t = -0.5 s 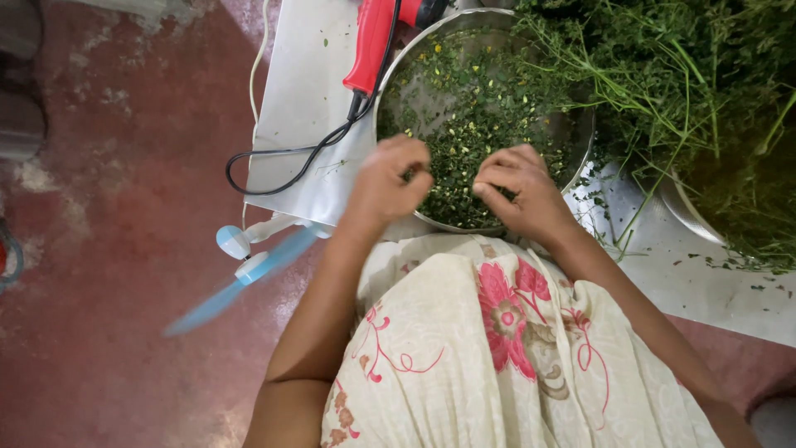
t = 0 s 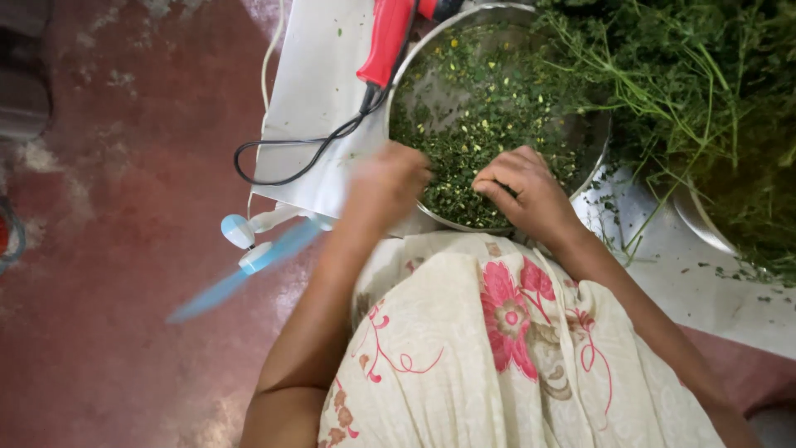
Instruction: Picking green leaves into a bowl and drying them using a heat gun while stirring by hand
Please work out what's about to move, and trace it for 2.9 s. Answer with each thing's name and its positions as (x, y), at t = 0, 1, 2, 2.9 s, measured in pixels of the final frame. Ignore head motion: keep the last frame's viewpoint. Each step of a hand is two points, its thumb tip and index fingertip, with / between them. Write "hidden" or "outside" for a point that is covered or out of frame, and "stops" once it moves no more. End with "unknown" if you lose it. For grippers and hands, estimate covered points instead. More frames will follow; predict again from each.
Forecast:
small green leafy sprig: (478, 185) (473, 194) (485, 177) (500, 174)
left hand: (420, 171)/(422, 168) (445, 190)/(440, 183) (464, 167)/(483, 141) (504, 185)/(504, 144)
right hand: (475, 185)/(478, 186) (478, 195)/(481, 197) (507, 180)/(490, 180) (509, 180)/(498, 189)

